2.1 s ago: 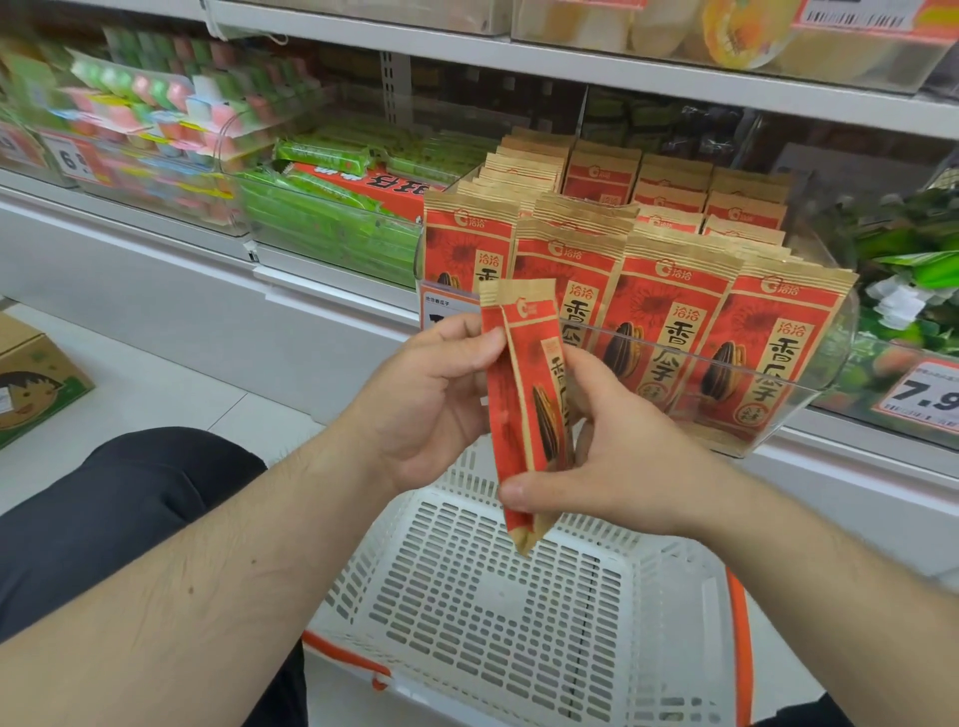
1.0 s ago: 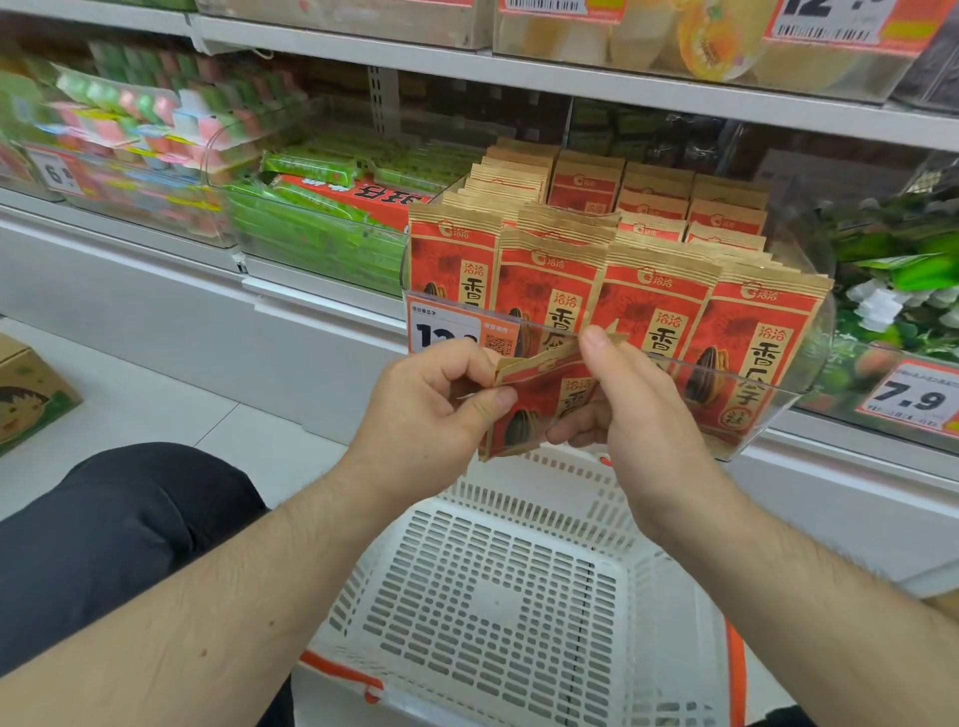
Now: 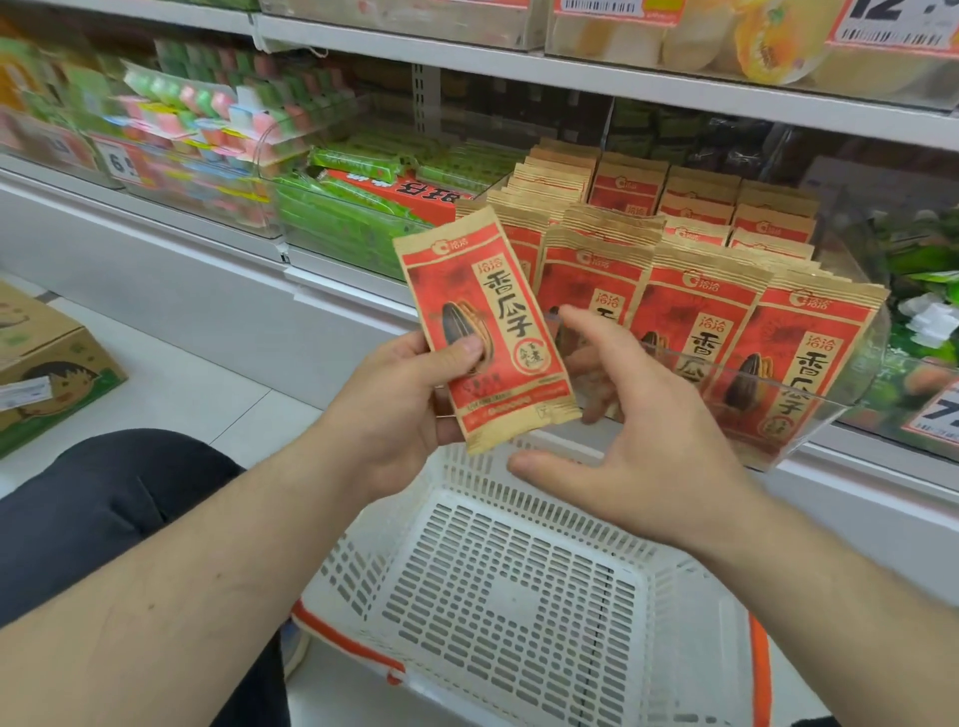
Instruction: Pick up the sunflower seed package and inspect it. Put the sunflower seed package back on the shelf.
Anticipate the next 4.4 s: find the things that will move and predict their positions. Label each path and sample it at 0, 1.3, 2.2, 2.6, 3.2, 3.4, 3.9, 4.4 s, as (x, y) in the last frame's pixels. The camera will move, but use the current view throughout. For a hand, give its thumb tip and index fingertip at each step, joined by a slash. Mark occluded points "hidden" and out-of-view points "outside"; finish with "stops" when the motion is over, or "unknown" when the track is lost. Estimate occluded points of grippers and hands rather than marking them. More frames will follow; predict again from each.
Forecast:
red sunflower seed packet: (487, 330) (695, 175) (624, 165) (617, 182) (620, 198) stops
red sunflower seed packet: (625, 190) hidden hidden hidden hidden hidden (635, 38) (611, 213)
left hand: (484, 348)/(506, 339) (567, 144)/(584, 151) (639, 225)/(620, 216) (634, 230)/(622, 213) (631, 224)/(620, 204) (630, 224)/(621, 201) (643, 145)/(630, 89) (580, 117)/(549, 100)
right hand: (516, 464)/(548, 301) (735, 214)/(725, 211) (636, 189)/(640, 190) (629, 212)/(633, 205) (615, 157)/(629, 189) (604, 185)/(600, 192) (662, 1)/(663, 19) (657, 77)/(651, 103)

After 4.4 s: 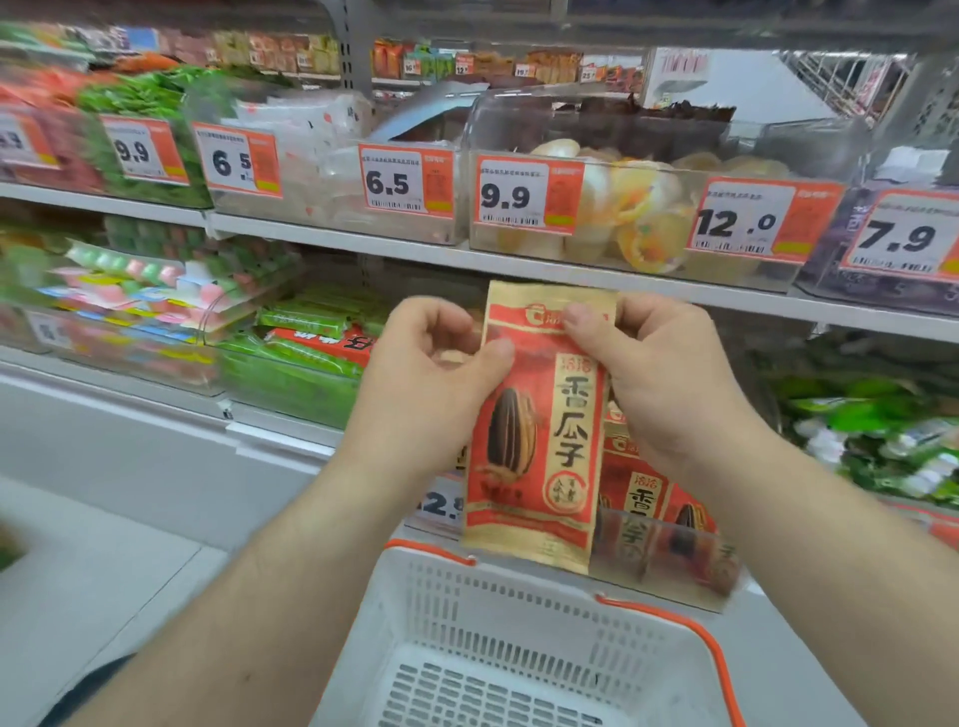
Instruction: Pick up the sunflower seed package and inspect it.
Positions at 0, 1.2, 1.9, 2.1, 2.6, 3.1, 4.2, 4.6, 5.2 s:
red sunflower seed packet: (539, 424) (536, 616) (522, 593) (519, 587) (512, 582) (504, 575) (531, 654) (530, 651) (524, 626)
left hand: (503, 340)/(476, 330) (518, 518)/(515, 508) (493, 492)/(491, 490) (487, 489)/(485, 490) (475, 486)/(475, 485) (468, 489)/(461, 493) (566, 591)/(544, 590) (544, 578)/(535, 579) (530, 555)/(521, 558)
right hand: (561, 310)/(560, 331) (558, 522)/(550, 586) (548, 580)/(539, 612) (546, 591)/(530, 606) (540, 647)/(514, 601) (529, 704)/(490, 579) (561, 548)/(559, 584) (544, 586)/(529, 572) (536, 675)/(506, 540)

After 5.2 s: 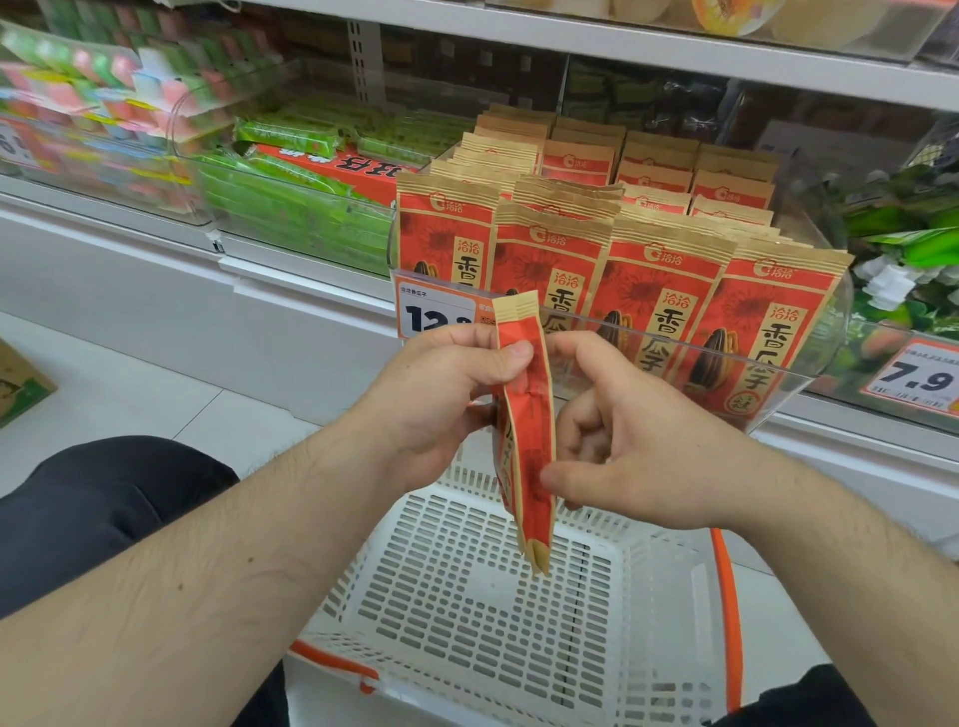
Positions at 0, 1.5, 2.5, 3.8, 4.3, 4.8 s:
red sunflower seed packet: (524, 430) (557, 383) (545, 392) (524, 389) (546, 394) (566, 415)
left hand: (536, 358)/(526, 366) (516, 312)/(538, 315) (503, 321)/(495, 331) (558, 366)/(473, 348) (566, 440)/(510, 384) (563, 468)/(535, 417)
right hand: (534, 475)/(510, 348) (519, 419)/(550, 344) (577, 367)/(556, 400) (523, 503)/(510, 402) (576, 376)/(558, 414) (577, 352)/(553, 423)

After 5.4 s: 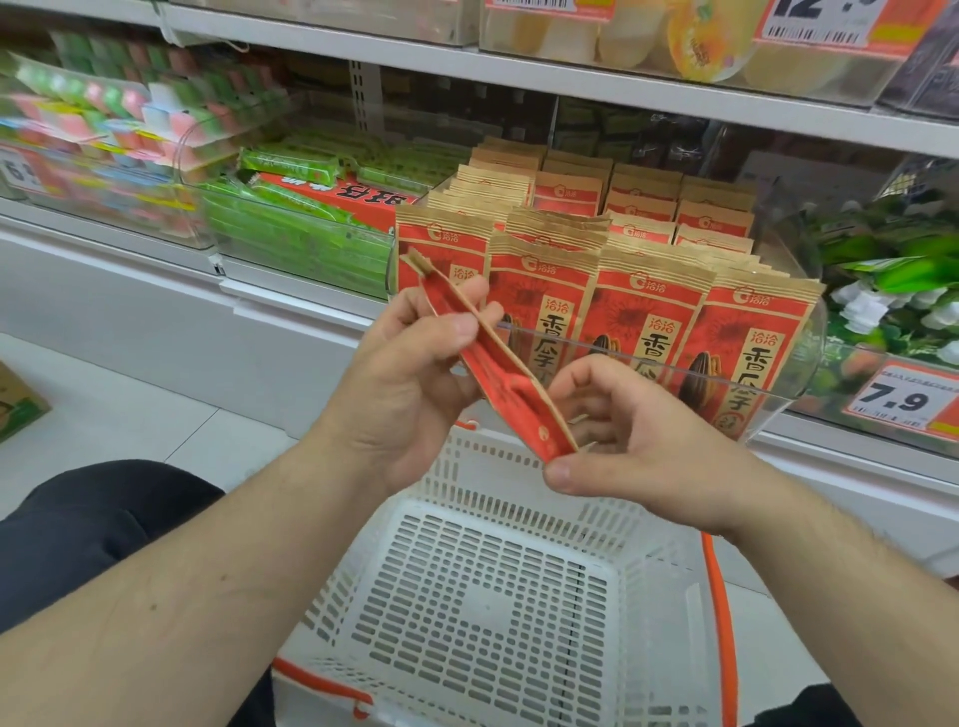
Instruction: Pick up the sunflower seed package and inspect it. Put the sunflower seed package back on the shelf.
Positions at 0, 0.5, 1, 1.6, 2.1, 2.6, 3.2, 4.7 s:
red sunflower seed packet: (494, 364) (481, 331) (475, 332) (577, 339) (713, 91) (601, 161) (563, 217) hidden
left hand: (473, 330)/(475, 285) (464, 302)/(508, 304) (476, 318)/(510, 302) (535, 341)/(547, 309) (568, 125)/(549, 98) (578, 232)/(560, 226) (574, 224)/(560, 229) (602, 144)/(592, 127)
right hand: (536, 489)/(538, 409) (553, 449)/(545, 361) (537, 446)/(543, 381) (608, 330)/(600, 324) (733, 126)/(735, 106) (630, 154)/(620, 163) (572, 189)/(576, 185) (676, 154)/(676, 153)

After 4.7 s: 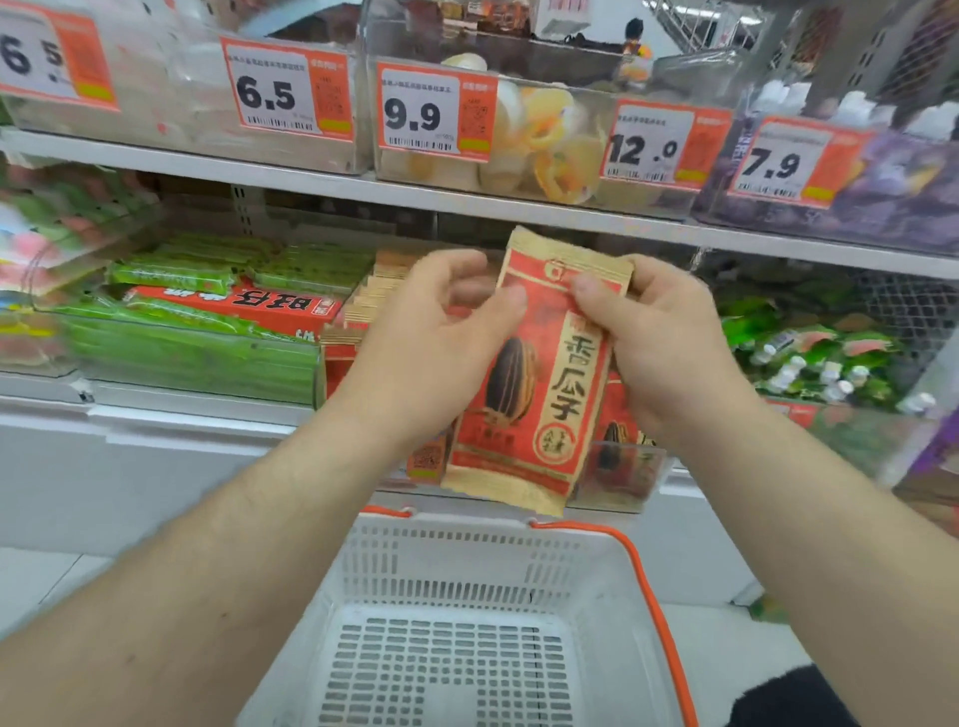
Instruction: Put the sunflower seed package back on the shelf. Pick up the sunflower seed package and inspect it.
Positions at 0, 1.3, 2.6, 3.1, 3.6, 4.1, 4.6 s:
red sunflower seed packet: (539, 370) (529, 566) (517, 587) (531, 627) (538, 618) (532, 608) (522, 572)
left hand: (514, 285)/(501, 267) (499, 492)/(500, 483) (539, 513)/(525, 527) (555, 568)/(539, 544) (540, 528)/(553, 542) (529, 520)/(525, 540) (509, 492)/(514, 515)
right hand: (569, 282)/(570, 285) (550, 548)/(542, 575) (520, 698)/(502, 563) (539, 517)/(530, 566) (524, 550)/(545, 584) (538, 597)/(564, 625) (554, 655)/(554, 670)

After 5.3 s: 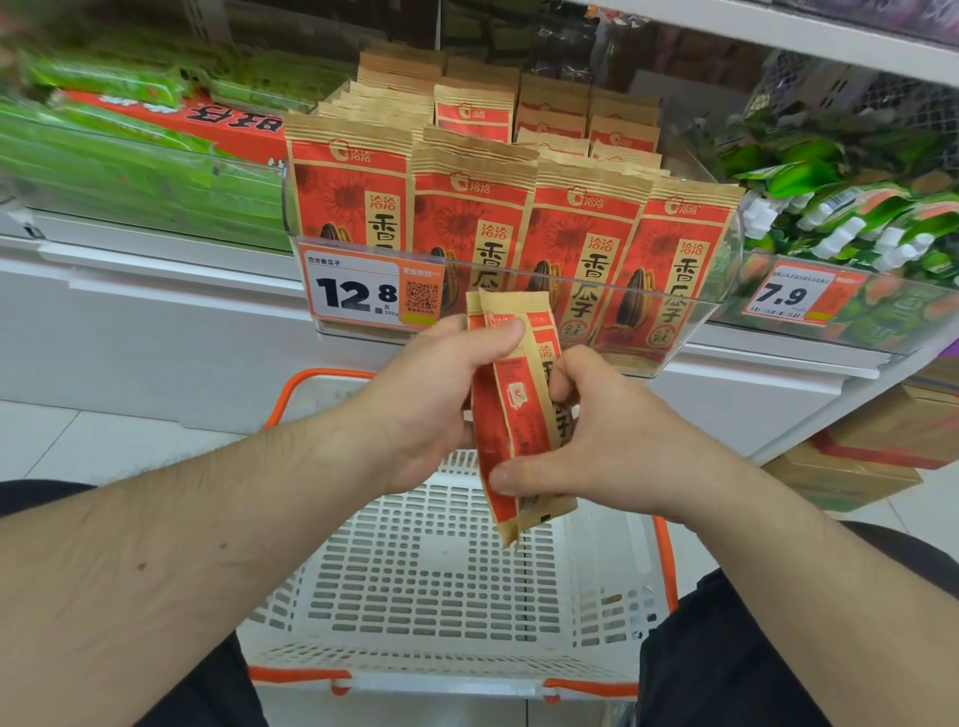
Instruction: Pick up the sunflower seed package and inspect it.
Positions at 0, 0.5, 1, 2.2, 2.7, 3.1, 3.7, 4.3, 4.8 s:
red sunflower seed packet: (518, 415) (538, 441) (533, 428) (524, 424) (515, 434) (526, 450) (532, 460) (517, 435) (519, 432)
left hand: (519, 326)/(543, 333) (516, 356)/(505, 374) (503, 344)/(492, 361) (482, 347)/(486, 353) (516, 348)/(528, 382) (560, 389)/(527, 391) (546, 388)/(552, 400) (518, 365)/(519, 372) (511, 357)/(508, 369)
right hand: (479, 485)/(541, 405) (577, 337)/(555, 379) (552, 374)/(544, 414) (558, 503)/(512, 423) (535, 511)/(492, 407) (540, 346)/(524, 409) (552, 363)/(553, 395) (533, 459)/(513, 395) (540, 505)/(473, 363)

